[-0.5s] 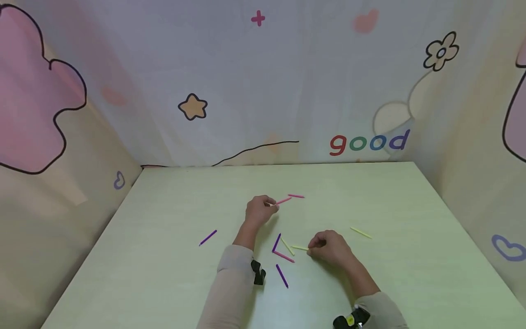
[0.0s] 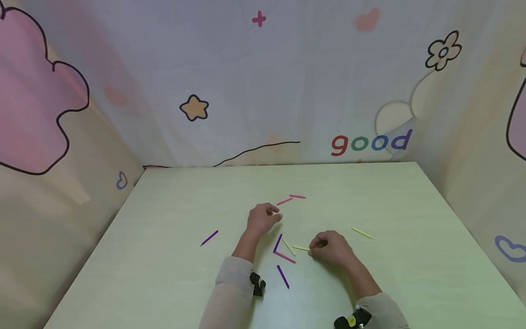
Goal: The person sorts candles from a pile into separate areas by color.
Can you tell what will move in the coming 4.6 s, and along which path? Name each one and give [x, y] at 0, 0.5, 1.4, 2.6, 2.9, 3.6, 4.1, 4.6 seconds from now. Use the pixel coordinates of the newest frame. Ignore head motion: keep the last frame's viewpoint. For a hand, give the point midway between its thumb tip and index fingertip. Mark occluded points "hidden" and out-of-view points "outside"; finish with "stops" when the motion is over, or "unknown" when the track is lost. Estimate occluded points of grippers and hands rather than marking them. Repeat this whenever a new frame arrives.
left hand: [282, 210] [283, 215] [282, 227] [277, 240] [276, 240] [270, 243] stops

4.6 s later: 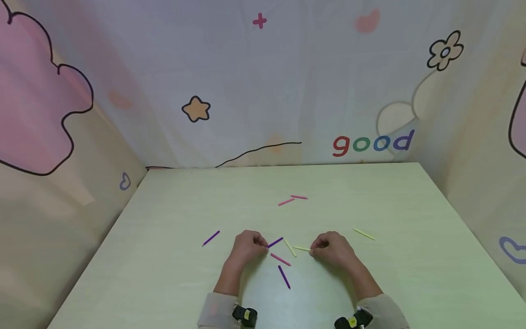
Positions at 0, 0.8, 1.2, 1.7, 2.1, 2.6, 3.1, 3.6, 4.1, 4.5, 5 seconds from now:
yellow candle: [303, 249] [308, 240] [310, 240] [326, 237] [339, 235] [352, 233] [362, 236] [364, 237] stops
right hand: [312, 244] [315, 239] [318, 238] [332, 236] [344, 235] [358, 233] [367, 236] [369, 237] [371, 236] [370, 230] [345, 237]

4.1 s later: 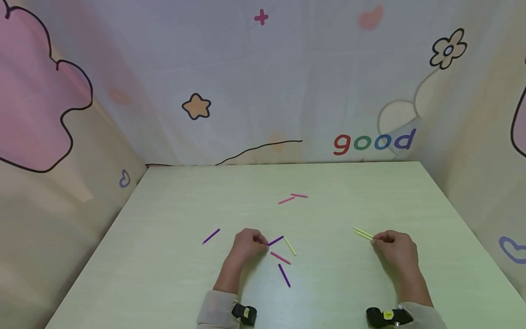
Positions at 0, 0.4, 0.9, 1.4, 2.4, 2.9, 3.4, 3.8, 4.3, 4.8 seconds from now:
right hand: [371, 235] [370, 229] [345, 235] [324, 241] [295, 258] [290, 265] [291, 257] [290, 255] stops

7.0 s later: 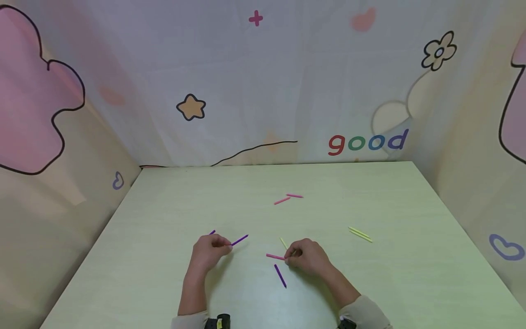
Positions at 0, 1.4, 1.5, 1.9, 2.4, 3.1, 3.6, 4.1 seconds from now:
purple candle: [239, 240] [214, 240] [212, 240] [208, 240] stops
left hand: [236, 241] [211, 242] [210, 242] [206, 242] [205, 243] [204, 244] [213, 246] [231, 244]

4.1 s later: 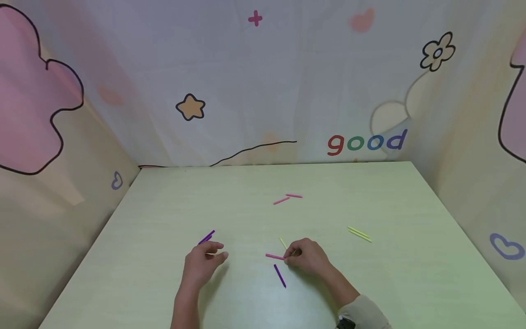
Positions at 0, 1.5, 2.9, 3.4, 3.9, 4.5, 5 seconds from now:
left hand: [231, 244] [265, 251] [277, 264] [269, 264] stops

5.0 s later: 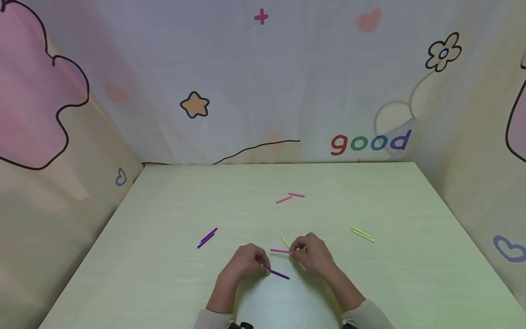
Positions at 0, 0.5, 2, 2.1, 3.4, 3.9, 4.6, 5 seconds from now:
pink candle: [280, 251] [285, 241] [295, 204] [294, 204] [298, 200] stops
right hand: [292, 247] [297, 240] [304, 204] [304, 204] [307, 201] [306, 201] [304, 210] [300, 218]

